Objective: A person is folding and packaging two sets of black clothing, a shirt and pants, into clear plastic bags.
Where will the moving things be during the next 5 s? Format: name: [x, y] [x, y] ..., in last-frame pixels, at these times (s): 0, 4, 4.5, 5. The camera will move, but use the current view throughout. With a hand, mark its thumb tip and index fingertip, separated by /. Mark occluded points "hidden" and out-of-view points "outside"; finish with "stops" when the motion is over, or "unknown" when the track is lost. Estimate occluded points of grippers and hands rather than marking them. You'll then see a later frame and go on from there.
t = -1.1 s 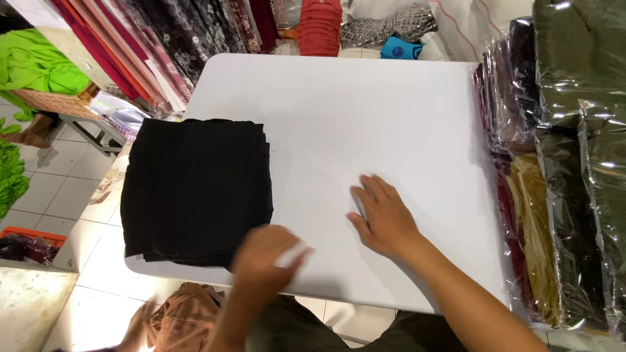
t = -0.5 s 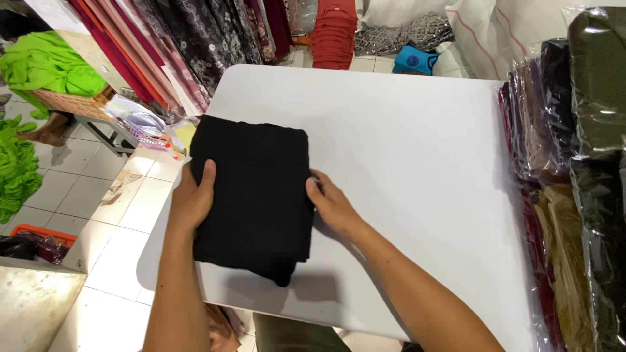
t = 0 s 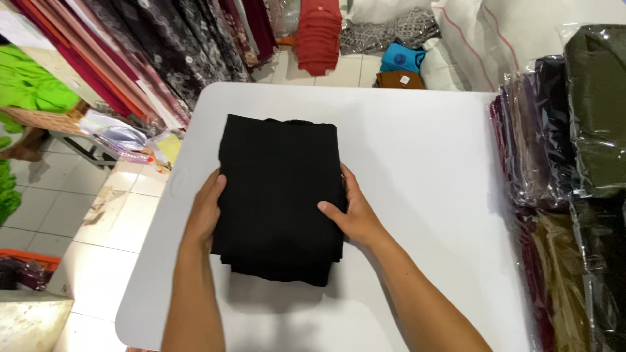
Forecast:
right hand: [321, 209]/[338, 167] outside outside outside

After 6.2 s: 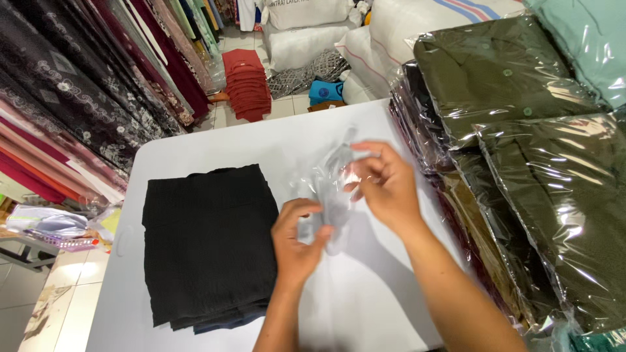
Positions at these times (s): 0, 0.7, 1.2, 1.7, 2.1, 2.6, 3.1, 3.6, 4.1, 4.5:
folded black pants with white tag: hidden hidden hidden hidden hidden hidden [217, 234] [254, 246] [283, 238] [332, 236]
clear plastic bag: [331, 186] [324, 186] [347, 165] [333, 184] [325, 184] [330, 191] stops
left hand: [335, 228]/[322, 216] [291, 208]/[289, 209] [341, 237]/[329, 232] [277, 244]/[253, 235] [275, 244]/[245, 238] [152, 247]/[144, 242] [158, 233]/[154, 241] [218, 236]/[196, 252] [265, 214]/[279, 228] [285, 209]/[319, 215]
right hand: [356, 176]/[355, 152] [356, 190]/[355, 183] [350, 208]/[339, 211] [337, 216]/[323, 206] [349, 220]/[328, 205] [337, 247]/[322, 218] [254, 221]/[269, 219] [287, 231]/[301, 216] [269, 214]/[287, 196] [339, 230]/[337, 208]

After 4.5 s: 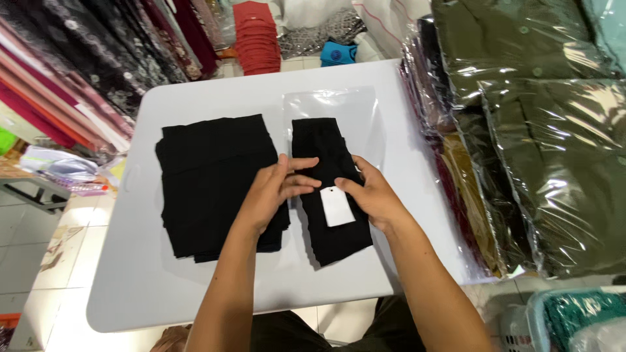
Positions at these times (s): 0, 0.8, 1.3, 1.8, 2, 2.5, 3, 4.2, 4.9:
folded black pants with white tag: [330, 189] [381, 206] [406, 216] [411, 227] [408, 228] [376, 242] [380, 237] [369, 225] [361, 222]
clear plastic bag: [337, 115] [337, 115] [318, 137] [327, 135] [329, 134] [313, 140] [308, 136] [330, 127] [338, 118]
left hand: [285, 155]/[317, 167] [328, 218]/[322, 209] [325, 198]/[327, 198] [320, 198]/[333, 195] [329, 206]/[332, 181] [336, 195]/[344, 177] [323, 199]/[345, 176] [333, 205]/[360, 186] [336, 194]/[344, 186]
right hand: [336, 183]/[337, 164] [387, 202]/[391, 182] [422, 225]/[425, 196] [425, 245]/[428, 208] [421, 250]/[424, 207] [402, 268]/[378, 226] [396, 253]/[375, 218] [376, 220]/[373, 196] [378, 215]/[375, 196]

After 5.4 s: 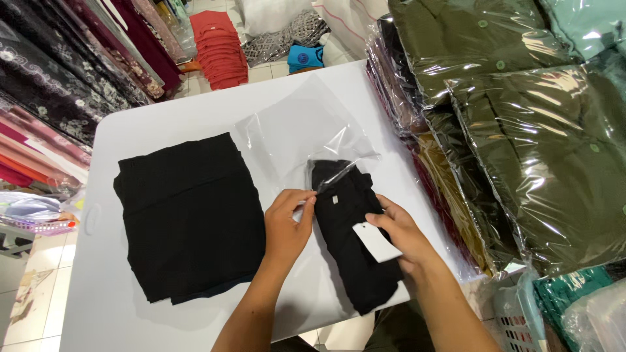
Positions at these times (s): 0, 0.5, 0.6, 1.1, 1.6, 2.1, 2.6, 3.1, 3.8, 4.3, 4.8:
folded black pants with white tag: [354, 235] [400, 261] [404, 259] [356, 211] [355, 212] [344, 215] [340, 222] [348, 228] [368, 216] [379, 210] [351, 214]
left hand: [313, 201]/[318, 197] [308, 200]/[311, 195] [318, 207]/[313, 187] [340, 234]/[323, 196] [319, 212]/[315, 200] [323, 208]/[320, 208] [322, 201]/[296, 199] [317, 213]/[304, 200] [254, 233]/[330, 190] [302, 195]/[314, 202] [310, 204]/[297, 199]
right hand: [369, 221]/[360, 202] [415, 270]/[400, 229] [426, 265]/[416, 221] [350, 209]/[362, 178] [355, 198]/[368, 177] [337, 224]/[355, 183] [352, 228]/[371, 181] [388, 224]/[399, 196] [343, 240]/[365, 202] [382, 196]/[379, 170] [370, 217]/[383, 186]

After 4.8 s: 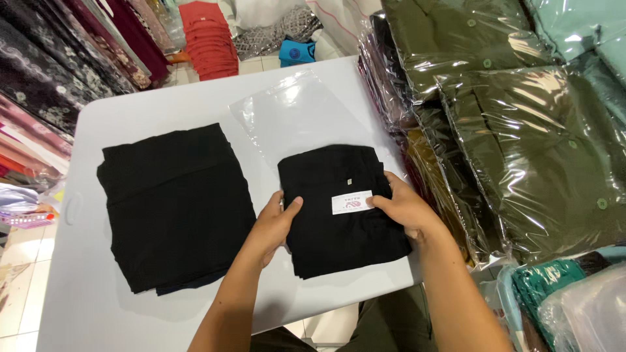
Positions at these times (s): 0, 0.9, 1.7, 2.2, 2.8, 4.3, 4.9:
folded black pants with white tag: [342, 210] [343, 212] [348, 204] [389, 228] [381, 227] [392, 220] [386, 214]
clear plastic bag: [298, 119] [298, 119] [298, 119] [305, 133] [284, 134] [273, 132] [284, 129]
left hand: [302, 200]/[289, 195] [294, 202]/[283, 203] [311, 202]/[312, 198] [307, 199]/[303, 201] [295, 192]/[298, 179] [289, 188]/[289, 199] [302, 191]/[308, 178]
right hand: [361, 213]/[374, 184] [369, 205]/[388, 197] [356, 208]/[370, 179] [403, 233]/[409, 200] [400, 256]/[395, 219] [413, 250]/[417, 213] [413, 253]/[415, 217]

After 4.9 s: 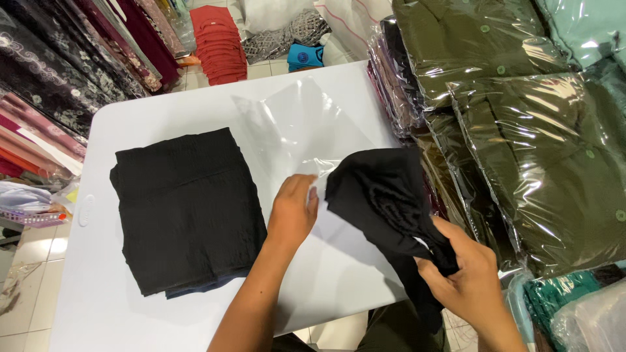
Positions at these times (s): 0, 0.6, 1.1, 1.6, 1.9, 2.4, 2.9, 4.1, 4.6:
folded black pants with white tag: [396, 220] [390, 228] [365, 214] [346, 204] [334, 192] [326, 179] [322, 172] [325, 162] [328, 164]
clear plastic bag: [298, 135] [294, 136] [311, 134] [279, 132] [292, 140] [299, 141] [303, 143] [325, 149] [329, 140]
left hand: [310, 194]/[316, 182] [310, 200]/[311, 185] [304, 197]/[313, 174] [295, 193]/[310, 172] [309, 199]/[328, 185] [323, 211]/[347, 200] [312, 207]/[341, 192] [332, 217]/[352, 210] [301, 204]/[327, 184]
right hand: [424, 260]/[426, 223] [417, 267]/[414, 227] [389, 234]/[368, 206] [357, 208]/[343, 175] [345, 199]/[342, 164] [343, 193]/[340, 160] [334, 177]/[333, 154] [337, 158]/[335, 127] [329, 164]/[341, 127]

